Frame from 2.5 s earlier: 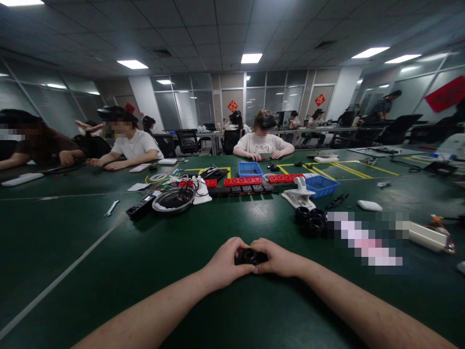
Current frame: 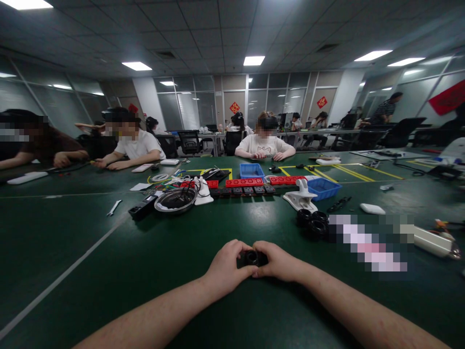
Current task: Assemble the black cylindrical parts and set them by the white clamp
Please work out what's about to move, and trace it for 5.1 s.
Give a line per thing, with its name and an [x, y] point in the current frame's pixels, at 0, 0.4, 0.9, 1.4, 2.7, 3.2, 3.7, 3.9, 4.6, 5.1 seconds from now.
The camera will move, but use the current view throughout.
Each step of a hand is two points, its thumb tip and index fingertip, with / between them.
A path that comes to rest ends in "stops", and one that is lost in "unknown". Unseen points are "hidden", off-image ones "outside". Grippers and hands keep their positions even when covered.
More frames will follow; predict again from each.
right hand: [255, 277]/[257, 262] [248, 267]/[255, 259] [256, 276]/[247, 258] [257, 271]/[250, 262] [253, 274]/[251, 260] [257, 273]/[250, 263] [256, 275]/[252, 263] [254, 279]/[256, 260] [249, 274]/[256, 255] [249, 265]/[248, 250]

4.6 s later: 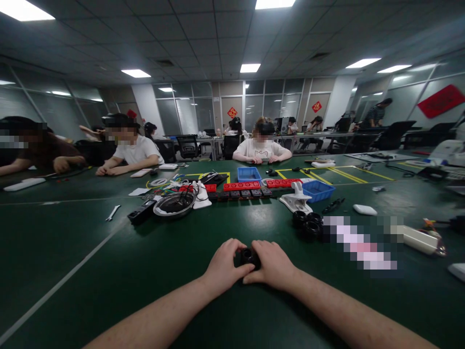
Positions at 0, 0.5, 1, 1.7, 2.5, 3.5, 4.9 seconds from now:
black cylindrical threaded fitting: [242, 258] [240, 258] [236, 252] [231, 247] [215, 257] [277, 306] [323, 248]
black ring nut: [248, 256] [249, 254] [260, 235] [260, 243] [257, 247] stops
left hand: [251, 267]/[246, 253] [250, 270]/[243, 258] [245, 260]/[238, 250] [239, 255]/[235, 243] [220, 266]/[217, 257] [252, 326]/[243, 296] [253, 321]/[246, 294]
right hand: [246, 275]/[253, 256] [246, 265]/[245, 252] [259, 243]/[258, 233] [253, 249]/[255, 229] [271, 260]/[272, 263] [272, 316]/[269, 299] [316, 252]/[328, 263]

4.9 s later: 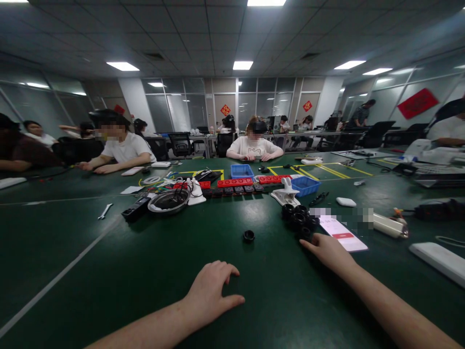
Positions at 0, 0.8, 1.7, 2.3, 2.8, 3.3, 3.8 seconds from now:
black ring nut: [248, 237] [248, 237] [272, 250] [312, 219] [318, 222] [312, 222] [313, 223]
right hand: [301, 239]/[312, 249] [255, 258]/[261, 245] [271, 263]/[271, 258] [318, 217]/[320, 211] [315, 225]/[318, 217] [306, 232]/[309, 223] [310, 233]/[311, 225]

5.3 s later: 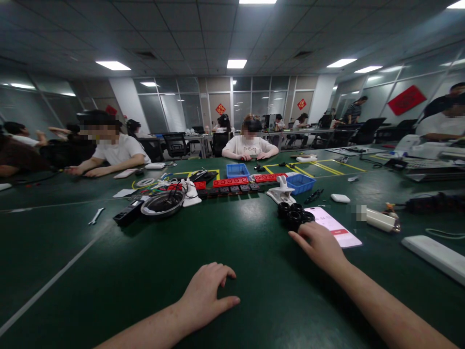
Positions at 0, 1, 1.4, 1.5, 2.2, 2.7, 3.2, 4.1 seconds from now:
black cylindrical fitting with nut: [283, 209] [283, 209] [283, 209] [283, 209] [281, 206] [232, 224] [231, 269] [231, 272]
left hand: [241, 298]/[236, 281] [239, 299]/[234, 281] [238, 301]/[234, 281] [238, 301]/[234, 281] [238, 298]/[235, 281] [224, 269]/[223, 251] [233, 285]/[229, 259] [236, 293]/[234, 261]
right hand: [291, 233]/[301, 241] [268, 249]/[274, 259] [282, 199]/[287, 192] [281, 203]/[287, 197] [276, 207]/[283, 204] [230, 228]/[235, 220] [235, 284]/[228, 264] [241, 303]/[228, 267]

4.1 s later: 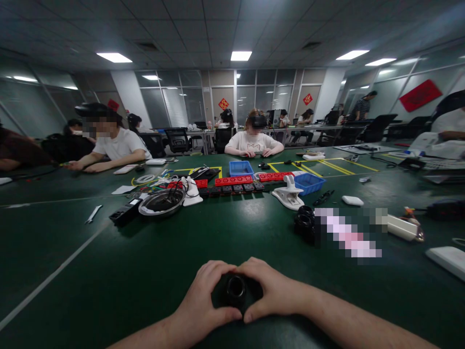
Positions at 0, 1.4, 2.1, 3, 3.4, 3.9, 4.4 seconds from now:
left hand: [241, 312]/[238, 273] [240, 309]/[242, 278] [243, 309]/[238, 281] [241, 309]/[244, 280] [240, 310]/[244, 277] [245, 313]/[241, 286] [241, 307]/[241, 278]
right hand: [246, 325]/[231, 279] [243, 318]/[237, 291] [240, 318]/[247, 288] [248, 316]/[237, 289] [246, 316]/[236, 290] [241, 323]/[245, 288] [236, 327]/[235, 276]

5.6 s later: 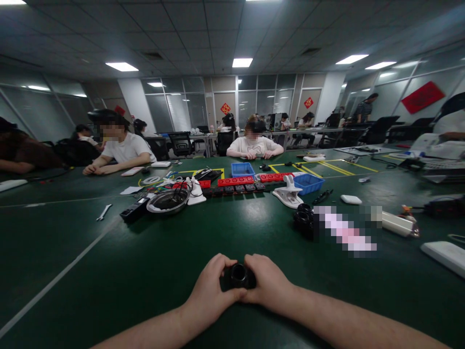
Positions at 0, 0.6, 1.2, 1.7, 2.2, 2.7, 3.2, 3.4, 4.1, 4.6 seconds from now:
left hand: [240, 290]/[236, 271] [241, 291]/[242, 267] [239, 291]/[242, 268] [240, 283]/[235, 266] [240, 289]/[244, 264] [240, 289]/[243, 264] [242, 291]/[240, 268] [239, 288]/[237, 267] [242, 293]/[243, 265] [243, 299]/[243, 268]
right hand: [238, 298]/[246, 276] [249, 301]/[240, 277] [247, 299]/[242, 279] [237, 290]/[246, 274] [247, 298]/[240, 274] [248, 293]/[239, 277] [242, 300]/[248, 277] [238, 294]/[247, 277] [248, 297]/[238, 278] [245, 304]/[244, 279]

